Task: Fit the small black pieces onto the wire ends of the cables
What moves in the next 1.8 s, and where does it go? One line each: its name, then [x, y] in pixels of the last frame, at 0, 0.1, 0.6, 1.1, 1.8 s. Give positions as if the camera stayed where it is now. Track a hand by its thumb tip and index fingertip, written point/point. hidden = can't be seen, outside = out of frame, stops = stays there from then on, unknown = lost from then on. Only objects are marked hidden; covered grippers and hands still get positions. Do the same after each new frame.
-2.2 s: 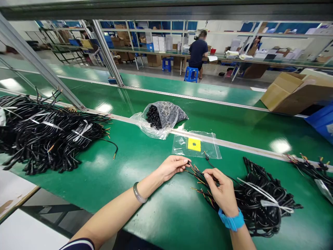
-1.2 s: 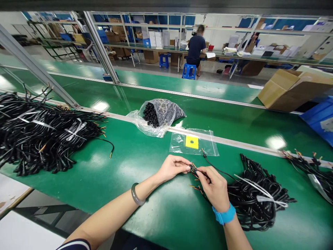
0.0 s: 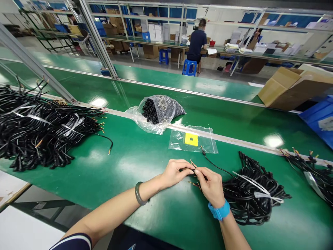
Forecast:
left hand: [194, 171]/[196, 170] [194, 169]/[196, 168] [194, 169]/[196, 169] [194, 169]/[197, 168] [195, 168]/[192, 152]

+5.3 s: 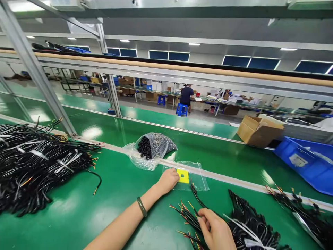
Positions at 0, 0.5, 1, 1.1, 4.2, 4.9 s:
black cable with stripped wire ends: [198, 215] [198, 211] [198, 213] [198, 214] [201, 220] [201, 229]
small black grommet: hidden [182, 185] [184, 201] [183, 201] [192, 213] [196, 225]
right hand: [200, 216]/[198, 217] [201, 213]/[198, 215] [200, 215]/[196, 217] [200, 215]/[196, 217] [200, 223]/[198, 222] [201, 225]/[196, 230]

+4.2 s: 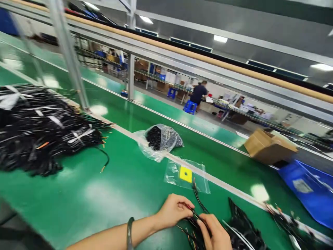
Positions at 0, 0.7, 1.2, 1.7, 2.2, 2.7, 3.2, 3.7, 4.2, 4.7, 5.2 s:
black cable with stripped wire ends: [201, 220] [199, 228] [200, 228] [199, 229] [201, 226] [200, 229] [204, 223] [216, 211] [210, 212] [209, 207] [209, 207]
small black grommet: [193, 211] [195, 223] [196, 223] [196, 224] [197, 221] [197, 225] [198, 216] [215, 200] [206, 202] stops
left hand: [197, 215]/[195, 209] [192, 222]/[197, 224] [194, 220]/[198, 223] [195, 224]/[198, 225] [197, 225]/[198, 222] [195, 223]/[199, 225] [198, 224]/[196, 198] [189, 197]/[185, 187] [186, 193]/[183, 185] [166, 162]/[165, 159] [159, 150]/[160, 147]
right hand: [199, 222]/[196, 220] [200, 224]/[194, 227] [199, 226]/[194, 228] [199, 227]/[194, 229] [201, 226]/[195, 226] [200, 227]/[193, 228] [202, 222]/[199, 217] [215, 210]/[215, 208] [208, 218]/[208, 222] [201, 218]/[200, 215] [199, 218]/[197, 213]

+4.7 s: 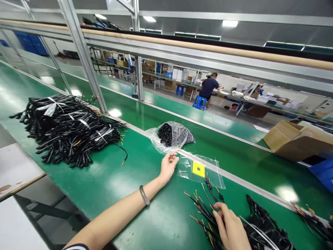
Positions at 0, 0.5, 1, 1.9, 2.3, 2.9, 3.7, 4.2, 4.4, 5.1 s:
black cable with stripped wire ends: [214, 209] [212, 207] [212, 209] [212, 209] [211, 209] [212, 209] [212, 210] [212, 210] [213, 210] [214, 216]
small black grommet: hidden hidden hidden [184, 158] [189, 167] [197, 182] [197, 189] [196, 190] [196, 191] [202, 202]
left hand: [177, 157]/[177, 155] [170, 146]/[172, 144] [169, 145]/[172, 144] [183, 158]/[186, 157] [193, 170]/[192, 174] [199, 182]/[196, 181] [199, 190]/[197, 186] [199, 190]/[196, 189] [199, 191]/[196, 190] [202, 204]/[201, 198]
right hand: [216, 211]/[214, 209] [214, 211]/[212, 207] [213, 210]/[210, 209] [213, 210]/[209, 209] [213, 210]/[208, 209] [214, 210]/[209, 208] [213, 212]/[209, 211] [214, 213]/[210, 209] [214, 213]/[210, 208] [210, 214]/[208, 213]

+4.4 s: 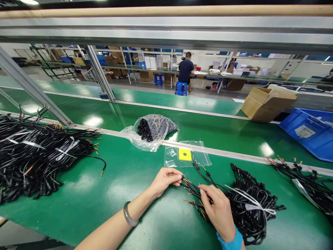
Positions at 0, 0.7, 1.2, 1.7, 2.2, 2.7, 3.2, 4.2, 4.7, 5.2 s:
black cable with stripped wire ends: [200, 189] [202, 194] [199, 195] [199, 199] [200, 198] [200, 199] [201, 198] [202, 195] [204, 196] [204, 191]
small black grommet: [183, 177] [189, 186] [191, 191] [193, 196] [193, 194] [193, 195] [193, 194] [195, 191] [197, 192] [199, 188]
left hand: [184, 177]/[183, 176] [189, 188]/[189, 182] [191, 194]/[190, 189] [194, 198]/[194, 194] [193, 195]/[195, 193] [193, 196]/[196, 195] [194, 196]/[195, 194] [195, 200]/[193, 177] [197, 197]/[197, 189] [195, 192]/[193, 177]
right hand: [202, 191]/[198, 188] [198, 194]/[196, 194] [198, 195]/[195, 198] [199, 196]/[195, 199] [198, 196]/[195, 201] [197, 197]/[194, 200] [198, 197]/[194, 197] [200, 195]/[196, 193] [200, 194]/[197, 195] [202, 190]/[199, 188]

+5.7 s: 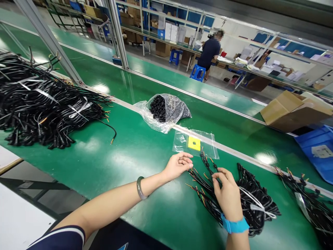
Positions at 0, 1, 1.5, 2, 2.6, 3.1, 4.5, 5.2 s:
small black grommet: hidden hidden [181, 133] [186, 139] [193, 148] [199, 169] [199, 171] [199, 173]
left hand: [195, 167]/[193, 158] [162, 120]/[163, 118] [181, 134]/[184, 132] [188, 145]/[189, 147] [192, 149]/[195, 147] [202, 169]/[201, 168] [200, 173]/[199, 169] [201, 175]/[200, 171]
right hand: [215, 177]/[213, 177] [212, 181]/[212, 180] [214, 181]/[213, 178] [214, 181]/[211, 180] [214, 181]/[213, 180] [214, 182]/[211, 182] [215, 183]/[212, 184] [213, 184]/[210, 184]

